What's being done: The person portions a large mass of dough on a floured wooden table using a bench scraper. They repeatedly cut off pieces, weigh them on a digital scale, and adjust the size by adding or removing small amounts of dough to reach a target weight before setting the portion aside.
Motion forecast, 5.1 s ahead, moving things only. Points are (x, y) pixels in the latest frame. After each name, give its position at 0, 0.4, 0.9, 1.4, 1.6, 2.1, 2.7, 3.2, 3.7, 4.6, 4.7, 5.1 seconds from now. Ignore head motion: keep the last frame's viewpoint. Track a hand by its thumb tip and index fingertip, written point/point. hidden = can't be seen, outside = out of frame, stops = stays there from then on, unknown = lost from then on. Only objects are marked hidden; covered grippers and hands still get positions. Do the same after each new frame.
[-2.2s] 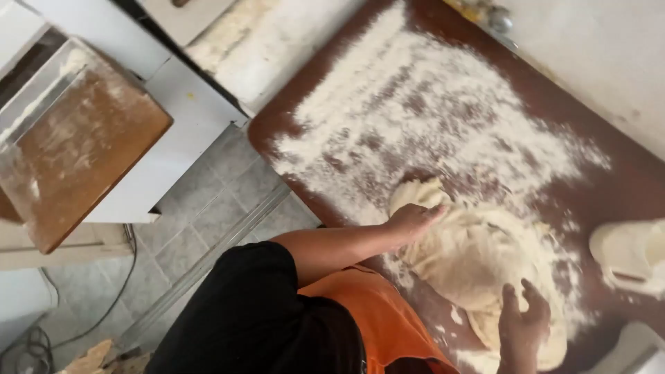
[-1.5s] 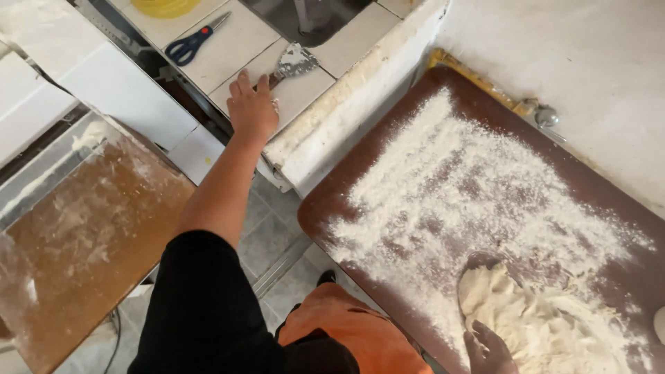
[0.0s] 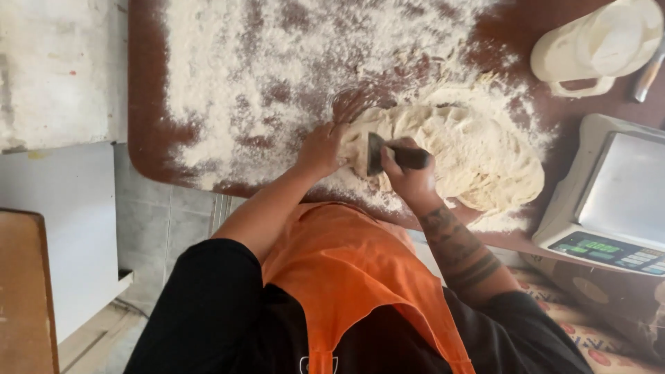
metal dough scraper with dark handle: (393, 156) (364, 140) (359, 150) (423, 187) (494, 254) (623, 323) (618, 326) (658, 321) outside outside outside (551, 235)
lumpy dough portion: hidden hidden (327, 154) (335, 144) (282, 127) (609, 173) (656, 193) stops
left hand: (341, 156)/(346, 124) (327, 162)/(325, 138) (312, 171)/(302, 134) (332, 153)/(334, 139) (282, 129)/(288, 115) outside outside (457, 226)/(450, 210) (464, 218)/(458, 201) (507, 258)/(489, 238) (494, 254)/(478, 235) (456, 235)/(446, 221)
right hand: (380, 151)/(387, 148) (350, 136)/(363, 143) (347, 150)/(356, 147) (421, 180)/(421, 180) (494, 245)/(491, 240) (625, 318)/(615, 308) (626, 323)/(614, 313) outside outside outside outside (544, 247)/(543, 226)

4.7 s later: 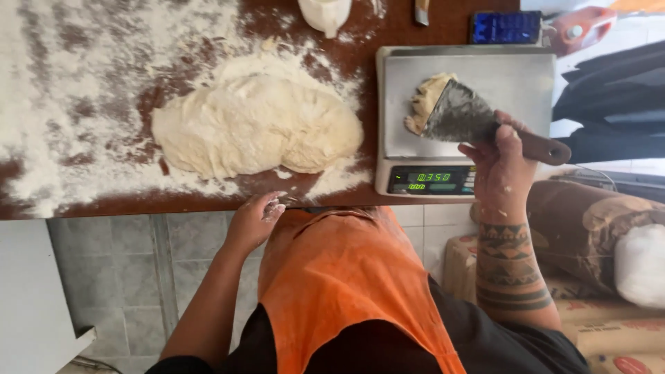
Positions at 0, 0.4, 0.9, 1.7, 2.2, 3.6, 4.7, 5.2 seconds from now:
metal dough scraper with dark handle: (481, 123) (332, 173) (303, 168) (324, 151) (387, 162) (399, 177) (478, 212) (511, 201)
left hand: (282, 206)/(279, 192) (259, 198)/(260, 188) (264, 210)/(264, 200) (289, 184)/(286, 176) (310, 173)/(306, 176) (293, 173)/(284, 172) (451, 96)/(455, 59) (413, 113)/(414, 90)
right hand: (500, 127)/(499, 118) (327, 187)/(326, 166) (307, 175)/(303, 164) (320, 155)/(324, 143) (387, 162)/(391, 153) (391, 179)/(396, 167) (478, 213)/(480, 202) (520, 203)/(522, 196)

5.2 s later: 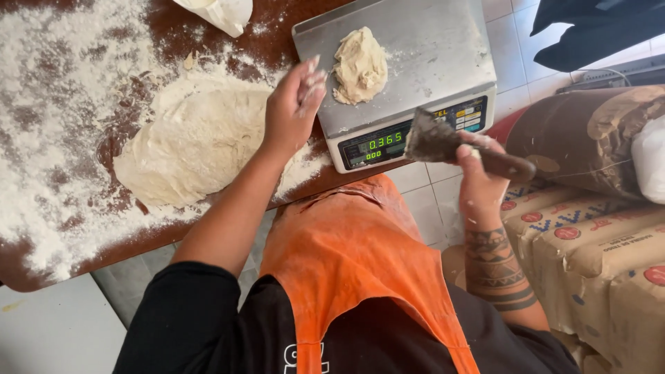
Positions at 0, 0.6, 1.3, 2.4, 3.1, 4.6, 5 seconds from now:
metal dough scraper with dark handle: (455, 146) (452, 101) (262, 168) (259, 156) (275, 182) (319, 174) (312, 169)
left hand: (320, 90)/(314, 66) (283, 182)/(277, 169) (263, 225)/(259, 213) (253, 174)/(256, 175) (271, 199)/(265, 186) (340, 61)/(329, 8) (349, 72)/outside
right hand: (464, 146)/(466, 138) (498, 98)/(476, 82) (271, 176)/(267, 161) (262, 140)/(267, 135) (271, 179)/(273, 168) (325, 173)/(322, 166) (317, 172)/(316, 165)

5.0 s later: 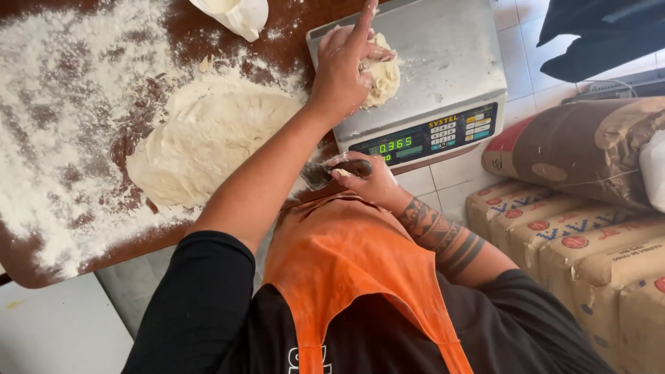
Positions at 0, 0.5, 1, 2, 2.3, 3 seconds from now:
metal dough scraper with dark handle: (328, 171) (323, 172) (320, 174) (324, 143) (342, 144) (436, 110)
left hand: (367, 77)/(371, 6) (378, 43)/(399, 17) (370, 55)/(379, 18) (235, 159)/(232, 152) (157, 136)/(130, 123) (285, 130)/(271, 113)
right hand: (333, 174)/(331, 168) (330, 173)/(326, 165) (328, 175)/(324, 168) (346, 129)/(348, 122) (365, 134)/(365, 129) (490, 106)/(468, 103)

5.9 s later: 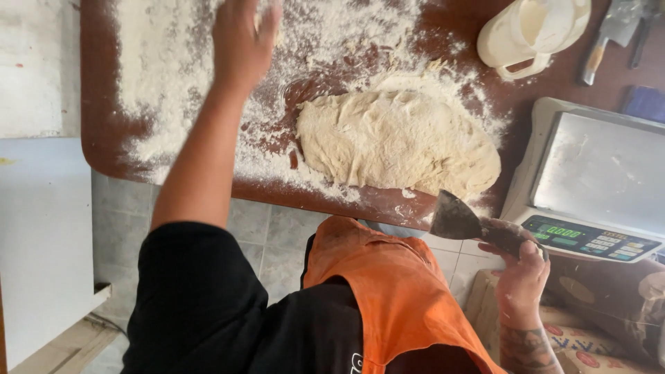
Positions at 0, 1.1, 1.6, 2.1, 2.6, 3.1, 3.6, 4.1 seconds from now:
metal dough scraper with dark handle: (474, 224) (487, 194) (499, 110) (501, 92) (501, 98) stops
steel cleaver with wooden handle: (615, 28) (615, 28) (615, 28) (615, 28) (624, 7) outside (659, 73) (472, 158)
lumpy dough portion: (266, 26) (248, 40) stops
left hand: (278, 22)/(271, 6) (314, 214)/(299, 194) (343, 176)/(347, 121) (338, 168)/(337, 126) (296, 182)/(289, 160) (281, 185)/(269, 171) (297, 182)/(288, 164) (311, 168)/(303, 123)
right hand: (528, 244)/(495, 227) (483, 236)/(485, 221) (493, 138)/(510, 132) (504, 115)/(517, 105) (582, 67)/(603, 49) (651, 25)/(653, 30) (578, 136)/(584, 136) (443, 206)/(441, 201)

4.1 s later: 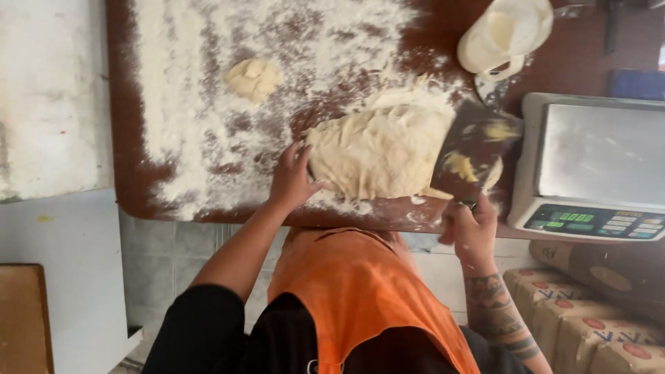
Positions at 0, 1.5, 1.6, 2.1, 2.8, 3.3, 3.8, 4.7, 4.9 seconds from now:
steel cleaver with wooden handle: (474, 154) (348, 150) (359, 154) (343, 162) (309, 185) (345, 149) (527, 215) outside outside
smooth rounded dough portion: hidden (320, 171) (330, 172) (304, 183) (295, 187) (244, 189) (420, 142) (631, 152) (631, 152)
left hand: (324, 185)/(312, 144) (309, 189)/(297, 153) (307, 189)/(309, 152) (285, 203)/(274, 163) (296, 201)/(279, 169) (221, 180)/(237, 164) (425, 114)/(436, 109) (468, 234)/(455, 221) (439, 253)/(425, 240)
right hand: (454, 202)/(451, 197) (348, 190)/(354, 169) (356, 192)/(361, 169) (340, 197)/(344, 176) (319, 221)/(312, 189) (339, 184)/(347, 161) (533, 256)/(563, 230) outside outside

